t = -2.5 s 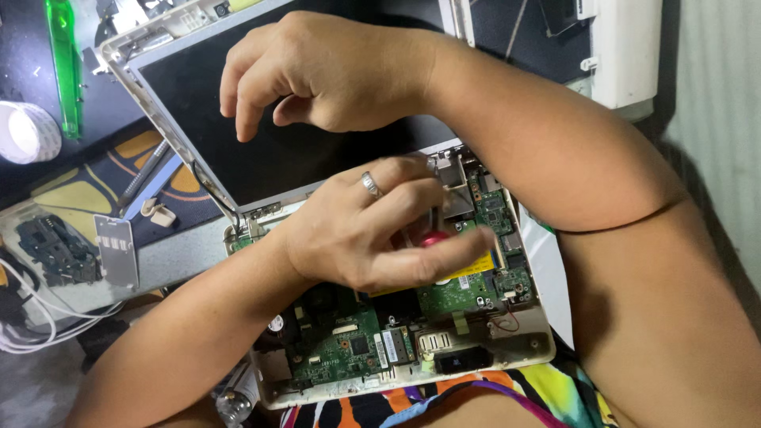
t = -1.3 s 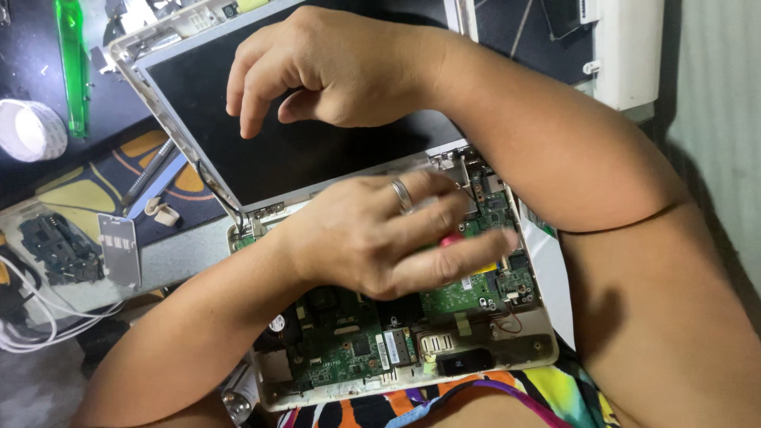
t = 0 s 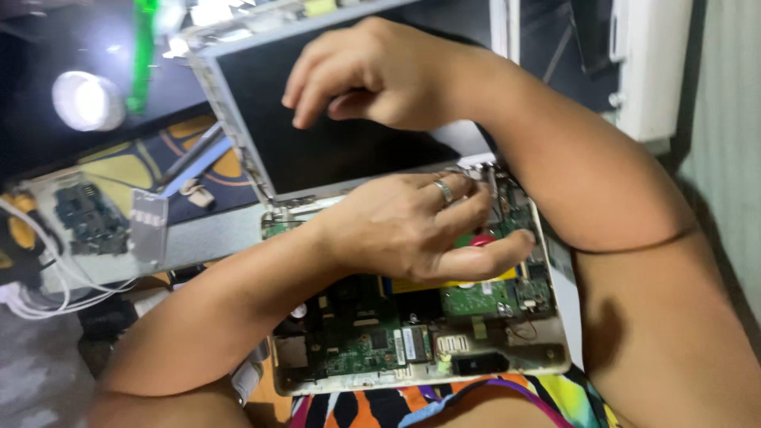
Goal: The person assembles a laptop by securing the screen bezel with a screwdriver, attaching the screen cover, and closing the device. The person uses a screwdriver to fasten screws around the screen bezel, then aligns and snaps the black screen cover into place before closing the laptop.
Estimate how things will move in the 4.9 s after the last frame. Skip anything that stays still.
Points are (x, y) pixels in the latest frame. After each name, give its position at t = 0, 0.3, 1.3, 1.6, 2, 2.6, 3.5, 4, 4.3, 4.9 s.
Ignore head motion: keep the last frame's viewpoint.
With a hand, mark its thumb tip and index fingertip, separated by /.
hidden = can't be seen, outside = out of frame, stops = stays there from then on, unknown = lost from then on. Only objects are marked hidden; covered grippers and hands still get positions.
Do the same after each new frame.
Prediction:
silver screwdriver with red cap: (483, 231) (378, 201) (96, 149) (103, 148) (102, 165) (161, 160) (161, 159) (81, 148) (97, 93) (98, 90)
white laptop with exposed motherboard: (386, 202) (386, 219) (398, 207) (396, 208) (375, 219) (375, 219) (375, 219) (373, 220) (382, 218) (372, 214)
tiny silver screw: hidden (410, 187) (104, 97) (112, 101) (121, 106) (237, 103) (239, 108) hidden hidden hidden
left hand: (474, 251)/(528, 242) (360, 220)/(356, 206) (116, 157)/(73, 163) (121, 150)/(73, 155) (114, 170)/(75, 167) (166, 172)/(101, 177) (174, 167)/(100, 170) (120, 141)/(2, 154) (131, 86)/(43, 83) (140, 84)/(57, 75)
right hand: (341, 118)/(311, 124) (343, 68)/(314, 67) (378, 48)/(348, 43) (375, 49)/(355, 42) (298, 86)/(279, 72) (262, 107)/(249, 87) (269, 109)/(263, 97) (286, 90)/(267, 59) (294, 91)/(270, 68) (299, 93)/(258, 68)

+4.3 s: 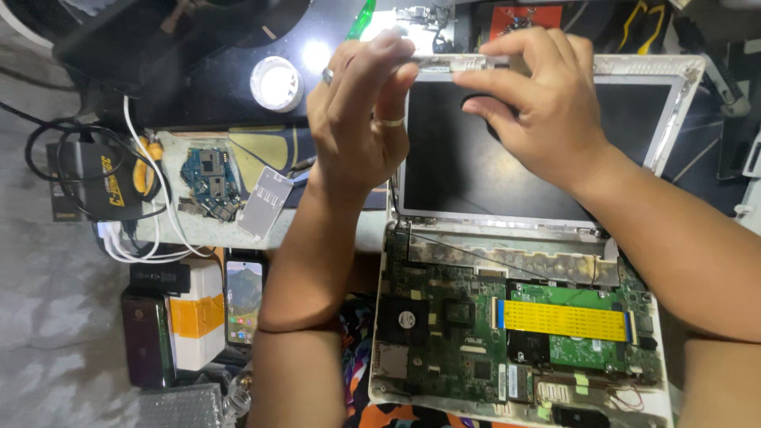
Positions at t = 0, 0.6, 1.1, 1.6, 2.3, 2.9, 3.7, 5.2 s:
silver screwdriver with red cap: (398, 59) (368, 59) (360, 52) (365, 56) (478, 33) (485, 33) (500, 40) (416, 65)
left hand: (409, 63)/(386, 40) (387, 65)/(365, 38) (377, 62)/(339, 35) (387, 64)/(349, 29) (490, 39)/(477, 3) (493, 45)/(477, 14) (500, 50)/(504, 14) (429, 77)/(407, 34)
right hand: (471, 109)/(467, 85) (476, 112)/(462, 82) (524, 66)/(529, 31) (513, 69)/(531, 25) (520, 72)/(536, 24) (512, 70)/(527, 34) (512, 77)/(509, 59) (514, 71)/(494, 66)

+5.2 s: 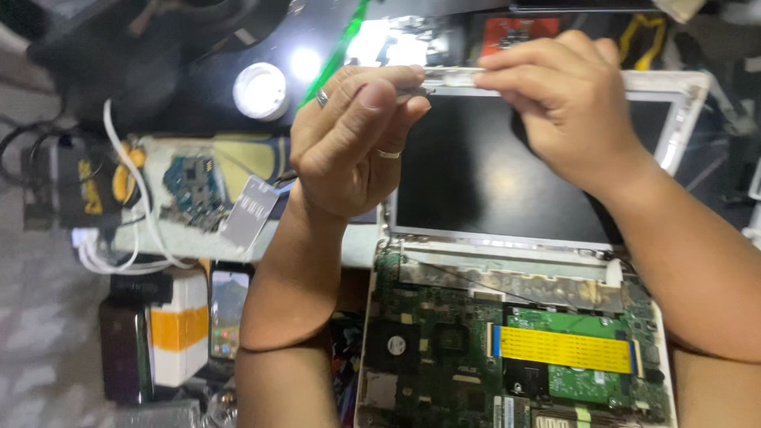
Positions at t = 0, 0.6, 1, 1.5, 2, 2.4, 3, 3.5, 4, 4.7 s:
silver screwdriver with red cap: (404, 93) (349, 78) (355, 76) (353, 77) (356, 74) (358, 74) (362, 75) (367, 71) (368, 68) (359, 59)
left hand: (420, 103)/(392, 63) (373, 87)/(331, 67) (377, 87)/(339, 66) (378, 87)/(340, 62) (378, 81)/(351, 40) (380, 82)/(348, 52) (389, 80)/(356, 64) (381, 75)/(356, 61) (381, 75)/(350, 57) (394, 71)/(349, 47)
right hand: (511, 92)/(491, 87) (529, 92)/(480, 97) (529, 92)/(482, 99) (528, 92)/(481, 99) (526, 93)/(479, 99) (522, 95)/(480, 99) stops

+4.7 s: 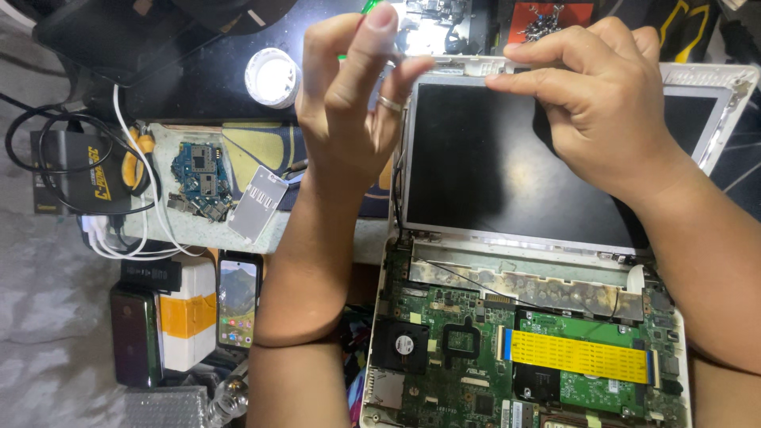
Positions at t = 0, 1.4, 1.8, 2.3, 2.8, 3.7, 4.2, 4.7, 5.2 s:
silver screwdriver with red cap: (388, 42) (396, 46) (398, 40) (394, 38) (402, 46) (388, 35) (398, 43) (383, 44) (403, 45)
left hand: (423, 56)/(380, 28) (407, 50)/(388, 10) (410, 51)/(384, 14) (418, 43)/(389, 13) (406, 53)/(390, 24) (409, 47)/(380, 21) (421, 54)/(385, 22) (422, 60)/(374, 32) (419, 55)/(389, 22)
right hand: (554, 90)/(505, 90) (550, 89)/(503, 89) (523, 99)/(505, 89) (522, 101)/(504, 92) (520, 101)/(505, 89) (511, 119)/(514, 86) stops

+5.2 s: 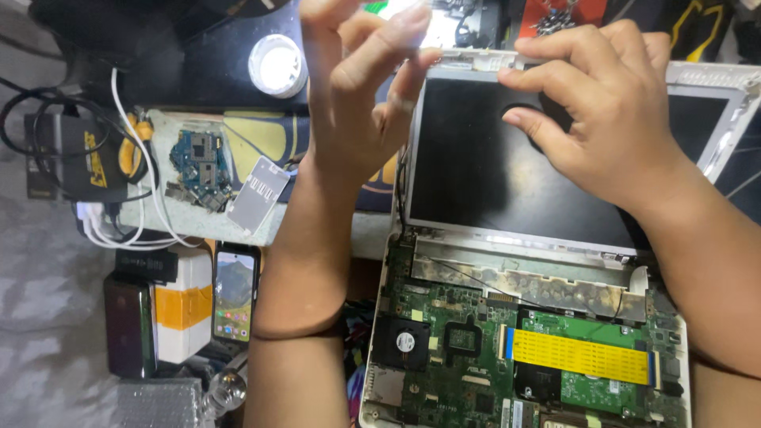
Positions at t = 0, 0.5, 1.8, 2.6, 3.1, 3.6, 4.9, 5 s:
silver screwdriver with red cap: (414, 36) (405, 37) (375, 60) (313, 84) (349, 170) (334, 157) (335, 124) (341, 132)
left hand: (429, 47)/(401, 12) (419, 47)/(381, 10) (407, 88)/(356, 12) (332, 73)/(285, 31) (377, 180)/(327, 149) (362, 166)/(306, 141) (345, 109)/(297, 113) (346, 108)/(301, 110)
right hand: (516, 121)/(520, 89) (517, 120)/(521, 88) (538, 115)/(539, 88) (532, 119)/(529, 75) (529, 115)/(528, 73) (539, 124)/(527, 100) (531, 127)/(516, 70) (530, 127)/(515, 70)

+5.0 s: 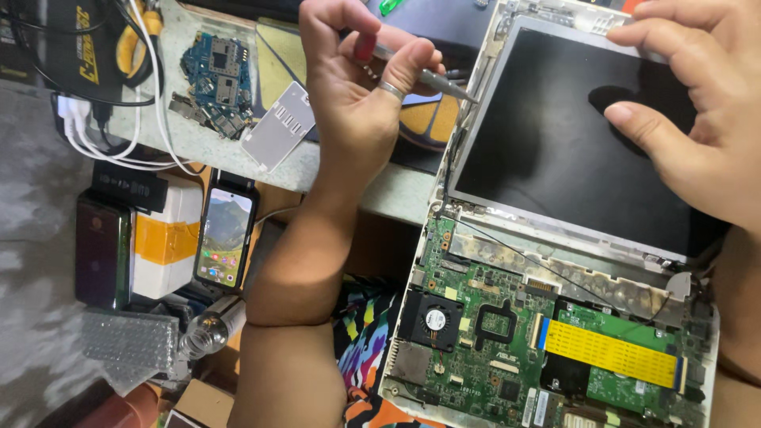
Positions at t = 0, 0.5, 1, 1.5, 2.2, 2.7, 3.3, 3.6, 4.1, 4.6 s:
silver screwdriver with red cap: (414, 71) (411, 102) (409, 107) (415, 116) (378, 98) (474, 52) (512, 52) (529, 65) (533, 72) (536, 82)
tiny silver screw: hidden hidden hidden hidden (438, 152) (583, 86) (595, 78) (600, 87) (599, 95) (600, 97)
left hand: (426, 44)/(376, 35) (433, 76)/(402, 65) (428, 75)/(398, 60) (445, 91)/(415, 84) (385, 55)/(358, 58) (456, 34)/(412, 15) (491, 35)/(455, 4) (517, 59)/(477, 25) (518, 66)/(474, 28) (527, 89)/(481, 48)
right hand: (610, 108)/(622, 39) (625, 110)/(629, 45) (642, 101)/(636, 49) (640, 100)/(634, 54) (626, 99)/(626, 57) (581, 119)/(596, 79) (577, 110)/(598, 88) (577, 109)/(599, 93) (582, 113)/(601, 97) (582, 113)/(600, 97)

